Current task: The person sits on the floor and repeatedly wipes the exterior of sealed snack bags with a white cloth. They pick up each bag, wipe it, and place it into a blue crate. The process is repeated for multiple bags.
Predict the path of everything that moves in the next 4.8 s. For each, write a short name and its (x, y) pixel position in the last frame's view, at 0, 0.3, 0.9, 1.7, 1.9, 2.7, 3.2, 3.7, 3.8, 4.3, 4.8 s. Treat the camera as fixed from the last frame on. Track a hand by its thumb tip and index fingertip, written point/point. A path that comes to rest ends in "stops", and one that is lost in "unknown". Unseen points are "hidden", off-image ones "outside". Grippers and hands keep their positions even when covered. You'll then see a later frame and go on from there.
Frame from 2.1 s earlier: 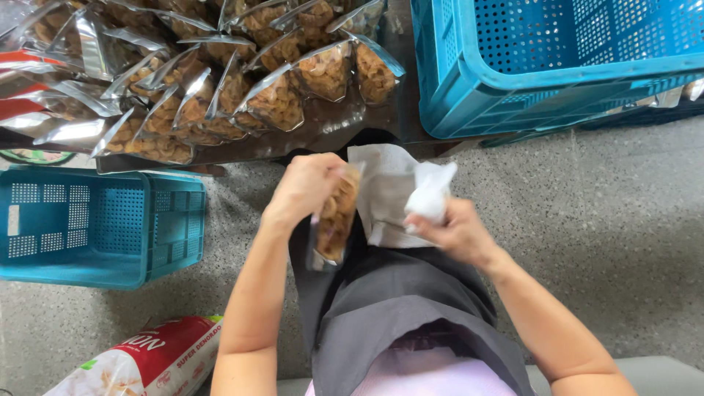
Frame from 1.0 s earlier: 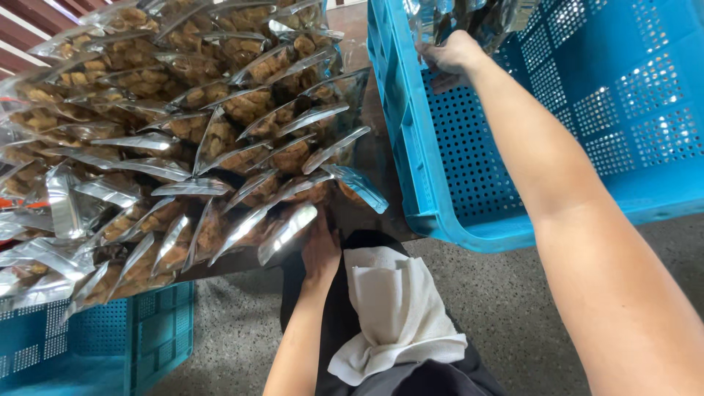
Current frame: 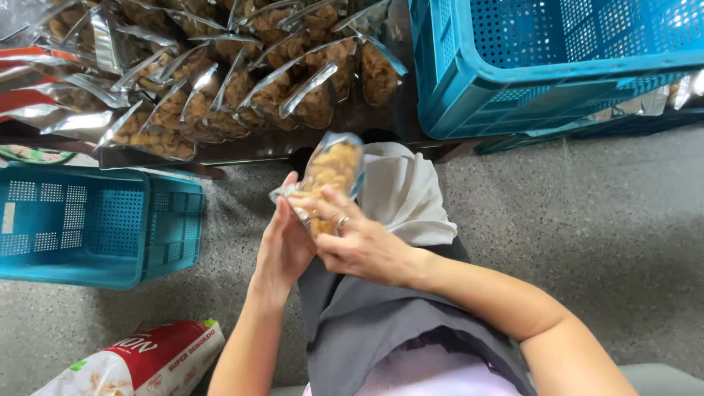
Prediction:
white cloth: (401, 196) (401, 196) (461, 176) (412, 188) (430, 203) (443, 196) (398, 181) (449, 177) (414, 164) (405, 185) (415, 176)
clear and silver snack bag: (327, 185) (303, 199) (315, 177) (355, 207) (387, 180) (386, 174) (372, 206) (377, 191) (365, 200) (353, 193) (364, 189)
left hand: (277, 196)/(297, 167) (272, 231)/(278, 204) (278, 198)/(296, 175) (350, 193)/(354, 185) (349, 187)/(354, 179) (350, 183)/(351, 170) (348, 221)/(353, 219) (349, 211)/(355, 209) (360, 205)/(363, 205) (353, 196)/(354, 198) (348, 193)/(350, 189)
right hand: (328, 251)/(331, 243) (314, 273)/(312, 256) (562, 162)/(516, 147) (353, 188)/(347, 172) (447, 163)/(453, 150) (505, 160)/(495, 151) (365, 218)/(345, 188) (500, 161)/(476, 157) (419, 194)/(407, 170) (382, 227)/(374, 200) (419, 198)/(410, 172)

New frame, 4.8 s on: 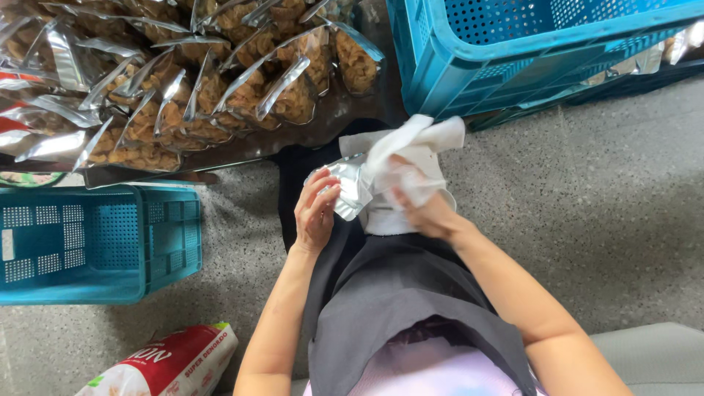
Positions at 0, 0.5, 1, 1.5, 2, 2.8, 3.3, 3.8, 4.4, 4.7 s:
white cloth: (405, 165) (408, 174) (405, 172) (421, 184) (419, 189) (420, 194) (418, 194) (446, 179) (404, 198) (409, 198)
clear and silver snack bag: (352, 185) (353, 183) (350, 187) (368, 184) (379, 210) (372, 199) (366, 197) (371, 195) (371, 209) (373, 205)
left hand: (336, 191)/(337, 187) (347, 201)/(350, 201) (363, 208)/(363, 211) (354, 208)/(355, 207) (411, 174)/(417, 157) (376, 156)/(375, 153) (367, 152)/(366, 151) (398, 153)/(384, 147) (392, 156)/(386, 141) (388, 156)/(385, 145)
right hand: (409, 188)/(397, 162) (400, 226)/(385, 191) (386, 221)/(371, 194) (438, 148)/(430, 146) (434, 198)/(428, 184) (421, 201)/(415, 196) (420, 195)/(411, 191) (513, 141)/(488, 143) (411, 174)/(401, 158) (406, 169)/(406, 159)

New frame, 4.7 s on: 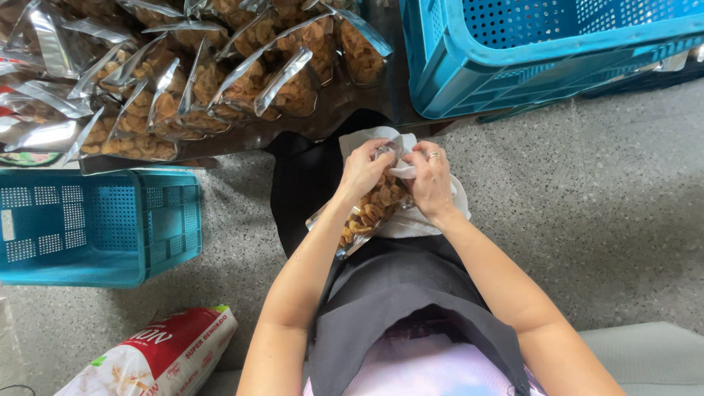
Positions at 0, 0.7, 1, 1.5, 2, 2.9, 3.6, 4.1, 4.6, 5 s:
white cloth: (409, 198) (413, 186) (416, 188) (411, 179) (408, 190) (408, 190) (408, 190) (408, 190) (408, 190) (387, 177)
clear and silver snack bag: (372, 205) (373, 206) (376, 205) (368, 207) (340, 126) (340, 80) (342, 93) (337, 63) stops
clear and silver snack bag: hidden hidden hidden hidden hidden hidden outside outside (302, 195) (284, 189)
left hand: (389, 155)/(387, 143) (387, 154)/(388, 154) (385, 151)/(386, 152) (391, 166)/(393, 161) (308, 114)/(312, 104) (386, 92)/(390, 54) (391, 67)/(392, 14) (393, 54)/(401, 68) (267, 222)/(277, 194) (258, 225)/(263, 189)
right hand: (408, 169)/(408, 158) (397, 162)/(394, 154) (398, 168)/(395, 161) (417, 205)/(417, 197) (379, 262)/(362, 229) outside outside outside (326, 282)/(317, 262) (408, 200)/(401, 196)

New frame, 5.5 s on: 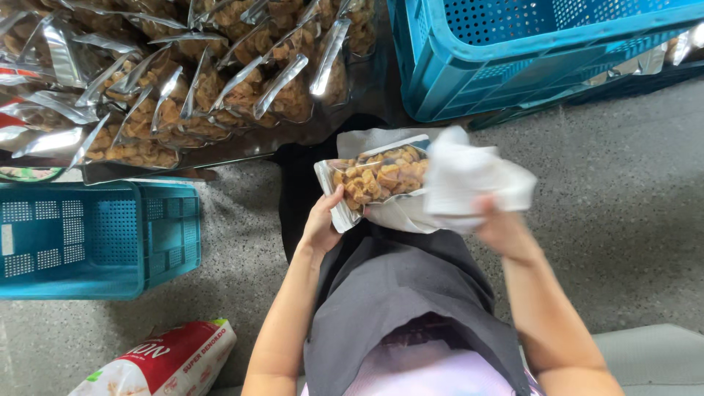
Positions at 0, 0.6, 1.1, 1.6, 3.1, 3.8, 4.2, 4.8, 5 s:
white cloth: (462, 185) (440, 186) (399, 174) (464, 178) (391, 187) (416, 188) (392, 155) (441, 182) (419, 185)
clear and silver snack bag: (376, 178) (379, 178) (340, 201) (386, 169) (329, 181) (364, 187) (357, 207) (384, 215) (376, 211)
left hand: (339, 188)/(352, 179) (335, 189)/(350, 188) (339, 194)/(339, 182) (344, 195)/(340, 190) (338, 195)/(338, 193) (342, 206)/(345, 199) (344, 220)/(351, 215) (403, 190)/(419, 181) (387, 166)/(389, 143)
right hand: (461, 203)/(439, 171) (451, 144)/(452, 145) (354, 195)/(345, 169) (559, 163)/(536, 144) (412, 227)/(398, 216) (411, 212)/(403, 188) (384, 173)/(385, 155) (472, 182)/(457, 168) (424, 212)/(427, 200)

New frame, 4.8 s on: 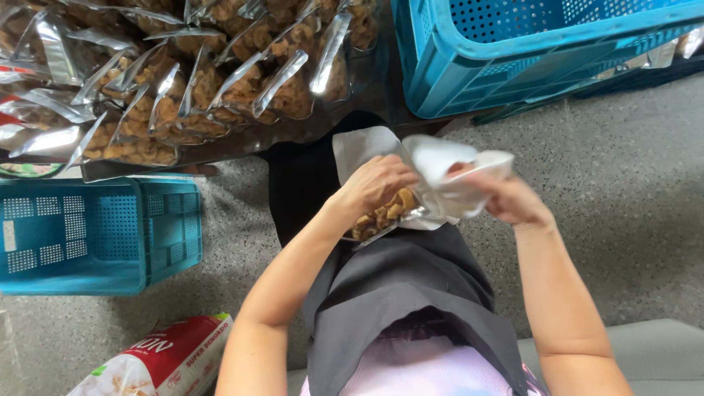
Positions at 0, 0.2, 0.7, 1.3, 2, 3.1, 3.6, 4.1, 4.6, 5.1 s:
white cloth: (440, 178) (418, 181) (414, 174) (410, 175) (443, 184) (435, 181) (432, 176) (410, 170) (414, 180) (422, 190)
clear and silver snack bag: (383, 211) (374, 208) (369, 194) (367, 194) (379, 192) (380, 199) (383, 199) (381, 203) (380, 204) (375, 200)
left hand: (402, 185)/(417, 177) (386, 162)/(388, 139) (374, 144)/(375, 141) (368, 142)/(369, 140) (405, 144)/(397, 136) (416, 157)/(401, 143) (413, 159)/(405, 143) (404, 151)/(396, 142) (392, 153)/(395, 154) (388, 143)/(389, 147)
right hand: (471, 177)/(455, 164) (423, 208)/(426, 196) (403, 184)/(407, 177) (397, 177)/(403, 171) (455, 149)/(447, 137) (430, 166)/(425, 152) (423, 169)/(422, 153) (424, 165)/(417, 152) (399, 160)/(402, 150) (415, 179)/(413, 177)

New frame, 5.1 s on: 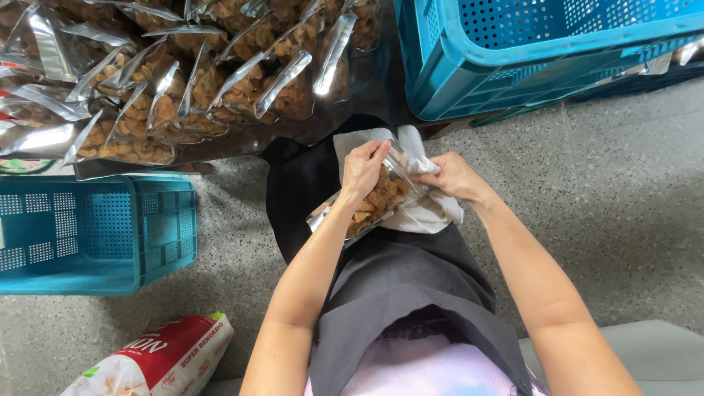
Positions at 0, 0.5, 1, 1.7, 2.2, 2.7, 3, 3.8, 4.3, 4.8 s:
white cloth: (420, 189) (389, 176) (404, 189) (404, 189) (404, 189) (404, 189) (404, 189) (413, 172) (432, 179) (431, 182)
clear and silver snack bag: (374, 200) (336, 222) (300, 143) (382, 22) (375, 38) stops
clear and silver snack bag: hidden hidden hidden hidden outside outside outside (296, 172) (357, 181) (374, 179)
left hand: (388, 144)/(389, 147) (336, 194)/(347, 186) (276, 143)/(273, 141) (364, 51)/(368, 18) (411, 5)/outside outside outside (256, 203)/(260, 174) (342, 182)/(352, 175) (332, 187)/(343, 183)
right hand: (414, 180)/(413, 177) (391, 201)/(404, 192) (366, 175)/(366, 135) (459, 88)/(440, 72) outside outside outside (456, 152)/(441, 140) (422, 188)/(406, 157) (439, 145)/(436, 146)

